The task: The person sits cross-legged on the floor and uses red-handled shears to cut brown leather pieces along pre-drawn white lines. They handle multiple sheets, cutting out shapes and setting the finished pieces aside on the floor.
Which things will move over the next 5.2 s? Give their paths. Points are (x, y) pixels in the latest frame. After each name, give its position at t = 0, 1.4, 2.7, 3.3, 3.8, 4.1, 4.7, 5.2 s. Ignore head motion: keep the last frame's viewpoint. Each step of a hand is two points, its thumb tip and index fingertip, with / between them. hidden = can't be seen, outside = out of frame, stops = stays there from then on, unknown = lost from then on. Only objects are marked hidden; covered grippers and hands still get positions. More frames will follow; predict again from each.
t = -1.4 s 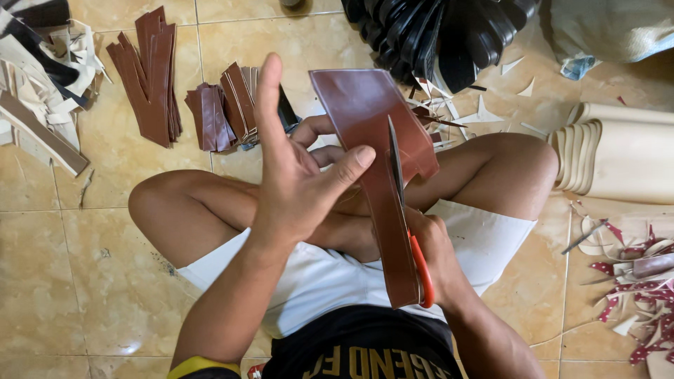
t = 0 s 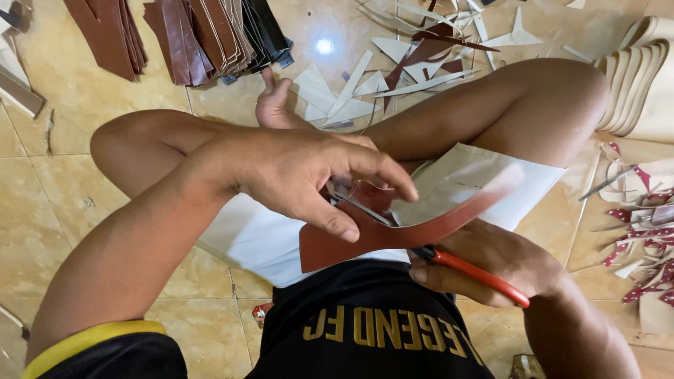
red-handled shears: (427, 251) (436, 247) (442, 255) (453, 266) (446, 262) (442, 262) (434, 179) (438, 164)
V-shaped brown leather piece: (363, 232) (407, 198) (429, 200) (434, 191) (418, 187) (411, 192) (428, 217) (434, 238)
left hand: (353, 243)/(406, 183) (370, 217)/(421, 133) (394, 220)/(429, 136) (403, 228)/(405, 118) (401, 224)/(390, 112) (396, 178)/(381, 101) (410, 196)/(402, 118) (418, 203)/(414, 127)
right hand: (418, 277)/(410, 254) (430, 273)/(419, 250) (444, 288)/(421, 242) (440, 300)/(422, 220) (417, 273)/(405, 256) (406, 262)/(412, 274) (404, 186)/(393, 142) (404, 193)/(400, 162)

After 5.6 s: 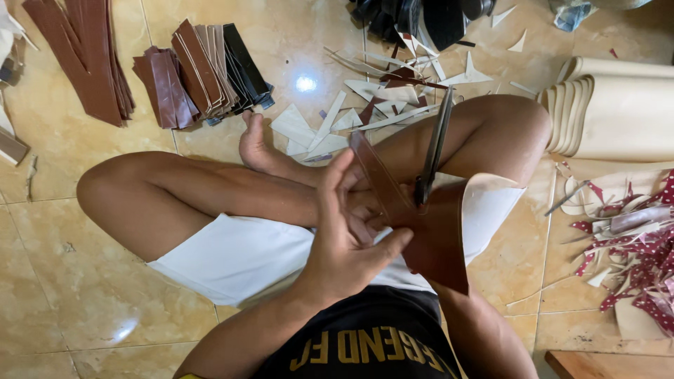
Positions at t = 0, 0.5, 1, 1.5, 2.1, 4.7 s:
red-handled shears: (423, 187) (498, 198) (506, 187) (405, 225) (406, 224) (435, 213)
V-shaped brown leather piece: (432, 226) (402, 180) (378, 141) (351, 117) (354, 123) (36, 81)
left hand: (409, 234)/(349, 144) (370, 196)/(307, 140) (374, 154)/(374, 128) (352, 145)/(342, 130) (352, 148)/(343, 132) (74, 83)/(67, 87)
right hand: (385, 217)/(387, 198) (428, 209)/(443, 196) (474, 184)/(474, 178) (387, 242)/(395, 247) (388, 239)/(397, 245) (419, 226)/(427, 222)

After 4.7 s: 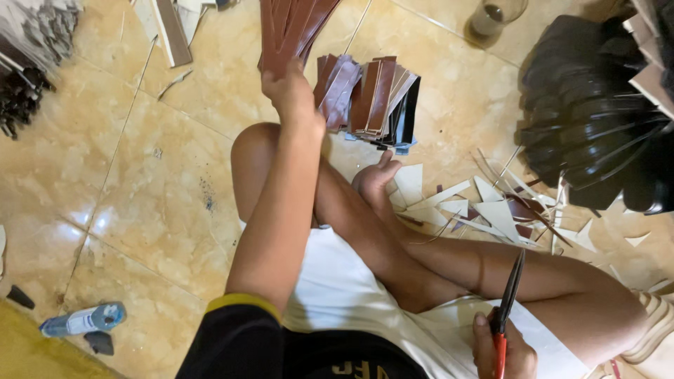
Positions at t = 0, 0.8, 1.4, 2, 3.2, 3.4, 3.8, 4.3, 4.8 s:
red-handled shears: (501, 319) hidden hidden hidden outside outside outside outside outside
V-shaped brown leather piece: (290, 37) (281, 64) stops
brown leather sheet with white outlines: hidden hidden outside outside (559, 301) (546, 297) (547, 306) (540, 305) (540, 306)
left hand: (305, 50)/(290, 47) (544, 267)/(569, 244) outside outside (511, 318)/(520, 303) (509, 324)/(514, 304) (515, 337)/(518, 326) (512, 340)/(512, 330) (504, 334)/(510, 317)

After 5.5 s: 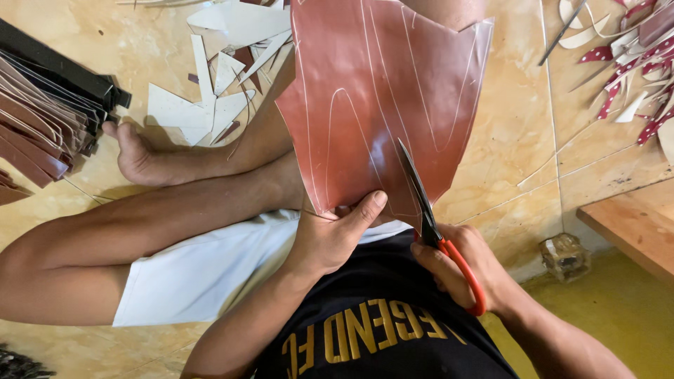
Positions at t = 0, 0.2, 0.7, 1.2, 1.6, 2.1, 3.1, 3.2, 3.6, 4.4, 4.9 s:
red-handled shears: (430, 227) (433, 231) (421, 222) (419, 231) (422, 227) (420, 222) (407, 194) (405, 194) (397, 191) (336, 197) (348, 189)
brown leather sheet with white outlines: (379, 111) (380, 120) (372, 137) (369, 144) (362, 149) (360, 170) (369, 211) (367, 212) (348, 201) (169, 147) (144, 155)
left hand: (379, 199)/(375, 188) (335, 191)/(342, 163) (353, 179)/(348, 138) (349, 184)/(345, 140) (349, 185)/(350, 145) (358, 199)/(355, 149) (362, 166)/(353, 107) (360, 168)/(352, 111) (327, 140)/(325, 110) (221, 175)/(195, 144) (235, 185)/(226, 155)
right hand: (419, 248)/(430, 258) (422, 250)/(435, 262) (416, 252)/(420, 252) (416, 258)/(412, 250) (432, 251)/(428, 236) (413, 242)/(414, 237) (395, 219)/(385, 196) (389, 216)/(382, 194) (399, 211)/(401, 220) (317, 228)/(319, 195) (326, 208)/(343, 208)

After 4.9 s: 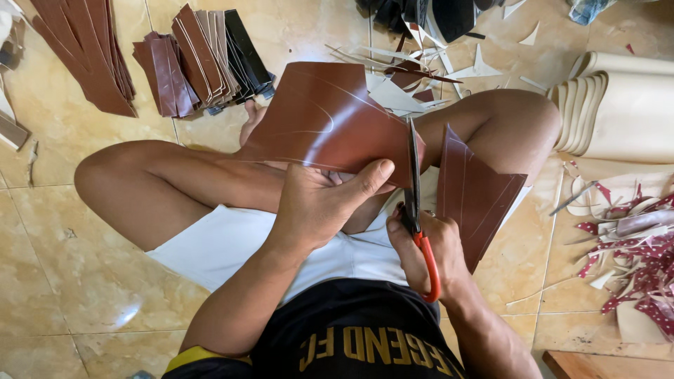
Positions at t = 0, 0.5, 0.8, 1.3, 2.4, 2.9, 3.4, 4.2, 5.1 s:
red-handled shears: (414, 218) (408, 219) (408, 210) (409, 217) (412, 221) (417, 206) (418, 209) (427, 190) (485, 167)
brown leather sheet with white outlines: (332, 121) (330, 103) (342, 91) (347, 99) (324, 81) (342, 103) (343, 121) (361, 151) (328, 189)
left hand: (383, 168)/(384, 147) (375, 169)/(378, 141) (391, 178)/(393, 154) (381, 157)/(369, 111) (375, 152)/(348, 112) (385, 166)/(370, 120) (370, 165)/(351, 113) (378, 175)/(379, 147) (273, 156)/(345, 136)
right hand: (393, 225)/(399, 234) (391, 235)/(391, 219) (381, 222)/(394, 213) (387, 223)/(392, 242) (390, 237)/(396, 241) (388, 222)/(390, 216) (395, 225)/(393, 232) (385, 221)/(390, 202) (426, 189)/(422, 180)

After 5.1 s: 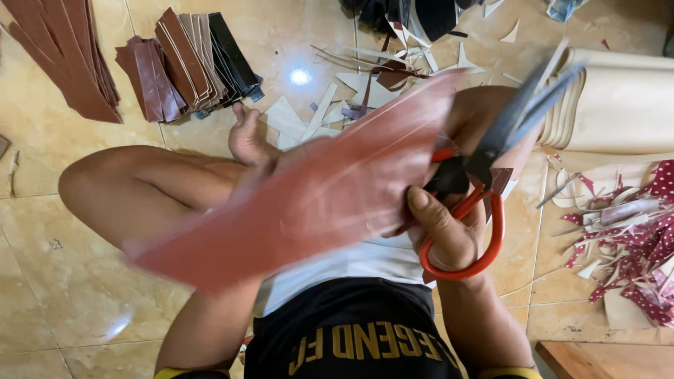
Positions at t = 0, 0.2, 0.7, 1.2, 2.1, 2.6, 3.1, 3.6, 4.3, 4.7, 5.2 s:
red-handled shears: (476, 172) (470, 186) (388, 221) (386, 208) (377, 214) (380, 210) (385, 201) (382, 208) (385, 226) (378, 238) (396, 234)
brown leather sheet with white outlines: (321, 195) (395, 121) (385, 92) (381, 90) (343, 91) (353, 91) (364, 108) (350, 130) (335, 190) (324, 214) (384, 146)
left hand: (266, 163)/(338, 142) (358, 200)/(324, 125) (347, 155)/(333, 93) (354, 169)/(334, 102) (338, 150)/(318, 68) (350, 172)/(338, 85) (355, 162)/(343, 80) (336, 140)/(303, 49) (285, 196)/(303, 164) (317, 231)/(358, 178) (345, 203)/(357, 131)
right hand: (419, 194)/(415, 185) (401, 190)/(397, 182) (368, 246)/(370, 226) (357, 236)/(361, 209) (359, 234)/(367, 233) (360, 227)/(366, 234) (360, 225)/(367, 229) (364, 234)/(369, 234) (388, 258)/(374, 254) (380, 264)/(370, 255) (400, 269)/(398, 267)

